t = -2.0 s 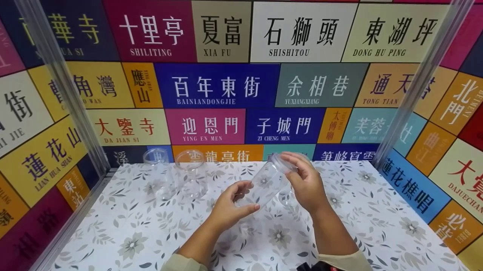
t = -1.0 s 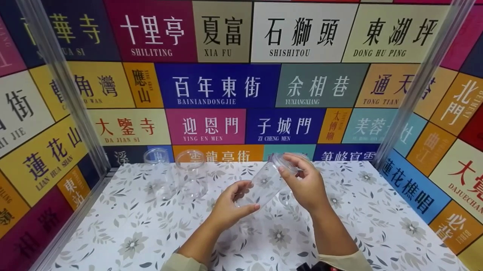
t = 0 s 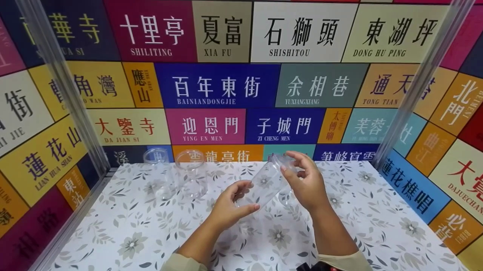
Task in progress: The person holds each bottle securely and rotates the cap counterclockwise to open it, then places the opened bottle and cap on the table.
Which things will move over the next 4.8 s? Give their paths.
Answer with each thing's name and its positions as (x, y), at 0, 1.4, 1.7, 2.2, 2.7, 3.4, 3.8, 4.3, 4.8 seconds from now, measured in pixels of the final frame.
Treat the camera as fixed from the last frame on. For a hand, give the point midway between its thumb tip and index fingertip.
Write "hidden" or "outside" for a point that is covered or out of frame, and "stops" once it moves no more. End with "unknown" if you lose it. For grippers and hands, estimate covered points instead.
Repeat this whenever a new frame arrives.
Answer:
clear plastic bottle: (261, 183) (261, 183) (256, 180) (241, 176) (229, 173) (225, 172) stops
clear plastic cap: (283, 163) (285, 162) (290, 160) (292, 158) (309, 161) (347, 173) (357, 186) (359, 194) (358, 198)
left hand: (260, 189) (259, 190) (253, 187) (241, 181) (233, 179) (227, 178) (227, 177) (224, 177) (222, 177)
right hand: (288, 157) (289, 156) (292, 155) (296, 153) (312, 154) (348, 165) (358, 174) (367, 185) (365, 190)

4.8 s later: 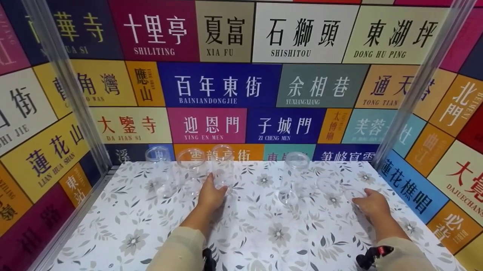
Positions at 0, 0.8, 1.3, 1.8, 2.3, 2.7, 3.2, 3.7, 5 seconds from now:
clear plastic bottle: (293, 178) (293, 178) (293, 178) (293, 178) (292, 177) (291, 178) (279, 184) (273, 184) (266, 184)
clear plastic cap: (297, 157) (297, 157) (297, 157) (297, 157) (296, 157) (296, 157) (290, 161) (288, 162) (283, 165)
left hand: (223, 176) (221, 178) (230, 183) (235, 181) (235, 179) (235, 180) (251, 183) (255, 185) (258, 191)
right hand: (365, 190) (360, 176) (338, 164) (314, 161) (305, 157) (303, 157) (297, 159) (295, 160) (290, 162)

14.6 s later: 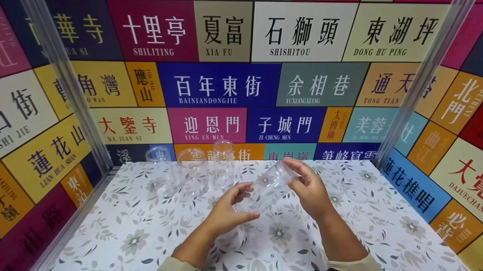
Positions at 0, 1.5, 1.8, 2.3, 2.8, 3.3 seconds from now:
clear plastic bottle: (264, 189) (261, 184) (258, 179) (254, 174) (254, 171) (251, 169)
clear plastic cap: (285, 172) (288, 168) (301, 167) (320, 175) (327, 195) (326, 202)
left hand: (260, 194) (258, 191) (256, 183) (257, 177) (257, 176) (254, 174)
right hand: (291, 167) (295, 163) (304, 162) (321, 171) (330, 191) (333, 199)

